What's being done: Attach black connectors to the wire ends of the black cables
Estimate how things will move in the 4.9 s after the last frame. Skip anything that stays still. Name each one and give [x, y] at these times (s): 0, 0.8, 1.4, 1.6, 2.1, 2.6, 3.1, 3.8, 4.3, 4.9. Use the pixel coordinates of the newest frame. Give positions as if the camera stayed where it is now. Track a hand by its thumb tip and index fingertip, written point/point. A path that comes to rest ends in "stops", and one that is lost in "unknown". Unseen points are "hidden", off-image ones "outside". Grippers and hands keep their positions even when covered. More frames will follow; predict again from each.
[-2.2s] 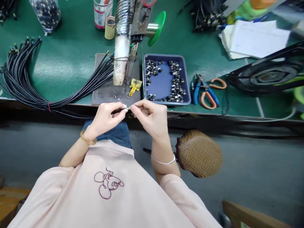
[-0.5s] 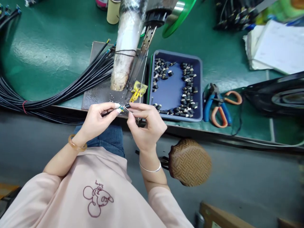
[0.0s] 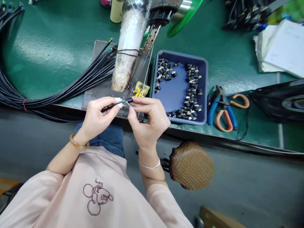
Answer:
black cable with colored wire ends: [108, 108] [108, 110] [113, 119] [120, 119] [107, 123] [106, 122] [106, 120] [110, 109] [111, 107] [111, 114]
small black connector: [129, 101] [129, 105] [131, 117] [133, 118] [131, 121] [127, 112] [128, 112] [130, 102] [130, 100] [130, 109]
left hand: [122, 106]/[123, 105] [121, 109]/[122, 107] [124, 120]/[127, 120] [124, 120]/[126, 121] [123, 123]/[122, 126] [120, 121]/[120, 118] [122, 119]/[121, 119] [122, 106]/[120, 106] [122, 103]/[119, 103] [122, 112]/[121, 112]
right hand: [130, 107]/[130, 113] [130, 112]/[129, 118] [134, 111]/[138, 115] [133, 113]/[136, 117] [140, 117]/[137, 115] [132, 118]/[125, 119] [130, 115]/[132, 119] [130, 110]/[131, 116] [130, 109]/[131, 116] [134, 112]/[134, 114]

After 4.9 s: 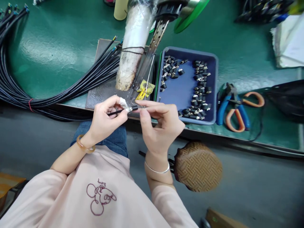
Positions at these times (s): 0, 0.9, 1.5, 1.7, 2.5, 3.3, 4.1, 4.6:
black cable with colored wire ends: [114, 113] [111, 121] [112, 117] [113, 117] [114, 113] [114, 107] stops
small black connector: [134, 108] [131, 115] [131, 114] [131, 114] [133, 107] [135, 99] stops
thin silver solder wire: [149, 76] [144, 83] [143, 86] [144, 86] [145, 83] [158, 69] stops
left hand: [126, 111]/[125, 111] [126, 115]/[122, 121] [126, 115]/[124, 118] [126, 115]/[125, 118] [126, 111]/[122, 115] [128, 103]/[125, 106] stops
right hand: [138, 111]/[138, 113] [132, 111]/[135, 115] [130, 115]/[132, 117] [130, 114]/[132, 117] [135, 111]/[136, 112] [133, 104]/[133, 109] [132, 107]/[132, 111] [133, 107]/[133, 112]

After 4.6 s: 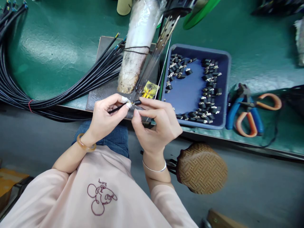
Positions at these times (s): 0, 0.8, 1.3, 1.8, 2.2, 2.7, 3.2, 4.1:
black cable with colored wire ends: [115, 110] [116, 110] [116, 113] [113, 115] [114, 110] [114, 109] [114, 111] [112, 120]
small black connector: [137, 103] [137, 103] [137, 107] [133, 110] [136, 104] [138, 104] [136, 107] [134, 121]
thin silver solder wire: [162, 71] [162, 72] [161, 74] [158, 76] [156, 77] [161, 74] [156, 77] [156, 89]
left hand: [130, 106]/[127, 109] [129, 106]/[126, 110] [128, 111]/[127, 113] [124, 113]/[116, 124] [126, 108]/[120, 116] [127, 107]/[120, 116] [127, 112]/[121, 117] [127, 124]/[123, 124]

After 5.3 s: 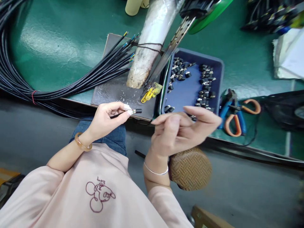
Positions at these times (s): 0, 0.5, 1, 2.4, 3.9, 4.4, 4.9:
black cable with colored wire ends: [117, 115] [122, 107] [123, 103] [123, 102] [123, 106] [106, 117] [105, 71]
small black connector: [138, 111] [141, 102] [144, 99] [143, 99] [141, 101] [122, 120] hidden
thin silver solder wire: [166, 85] [167, 76] [166, 72] [163, 74] [160, 79] [157, 91] [195, 81]
left hand: [135, 114]/[131, 116] [137, 106]/[131, 108] [139, 102]/[134, 104] [138, 103]/[135, 107] [136, 106]/[135, 109] [120, 115]/[120, 117] [107, 76]/[104, 75]
right hand: [170, 116]/[173, 111] [140, 109]/[141, 114] [144, 106]/[144, 111] [143, 105]/[142, 110] [141, 108]/[143, 112] [157, 111]/[158, 113] [175, 125]/[170, 123]

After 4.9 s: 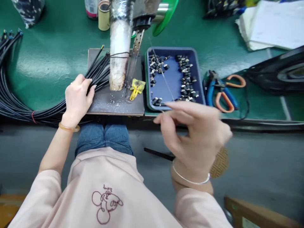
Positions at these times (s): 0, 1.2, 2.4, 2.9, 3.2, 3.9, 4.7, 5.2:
thin silver solder wire: [164, 77] [156, 57] [139, 78] [140, 78] [140, 78] [138, 78] [137, 88] [139, 76]
black cable with colored wire ends: hidden [130, 131] [114, 116] [116, 117] [116, 118] [118, 120] [111, 114] [111, 110]
left hand: [95, 86]/[93, 86] [125, 138]/[123, 135] [134, 113]/[126, 119] [134, 115]/[127, 125] [134, 116]/[127, 128] [129, 116]/[127, 120] [125, 110]/[122, 115] [128, 104]/[124, 110]
right hand: [160, 117]/[157, 116] [159, 83]/[163, 85] [129, 111]/[128, 112] [129, 113]/[129, 113] [130, 113]/[128, 114] [131, 114]/[130, 116] [133, 111]/[134, 113] [130, 108]/[134, 112]

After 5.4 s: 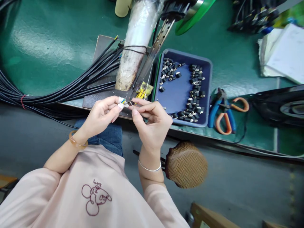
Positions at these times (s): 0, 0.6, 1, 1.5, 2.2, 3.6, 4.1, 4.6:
thin silver solder wire: [149, 79] [149, 79] [151, 77] [148, 80] [143, 90] [146, 87] [147, 84] [149, 79]
black cable with colored wire ends: [111, 108] [112, 105] [112, 108] [110, 116] [109, 120] [109, 119] [110, 116] [111, 110]
small black connector: [131, 103] [134, 100] [133, 104] [132, 110] [127, 117] [131, 113] [130, 109] [132, 103]
left hand: [131, 105]/[124, 111] [132, 103]/[125, 109] [130, 107]/[124, 111] [129, 115]/[120, 122] [125, 119]/[120, 124] [126, 117]/[123, 122] [127, 110]/[118, 119] [126, 105]/[119, 112]
right hand: [131, 110]/[134, 114] [133, 107]/[131, 109] [133, 111]/[132, 115] [132, 113]/[132, 116] [128, 120]/[129, 122] [130, 116]/[130, 120] [130, 113]/[129, 117] [131, 108]/[130, 111]

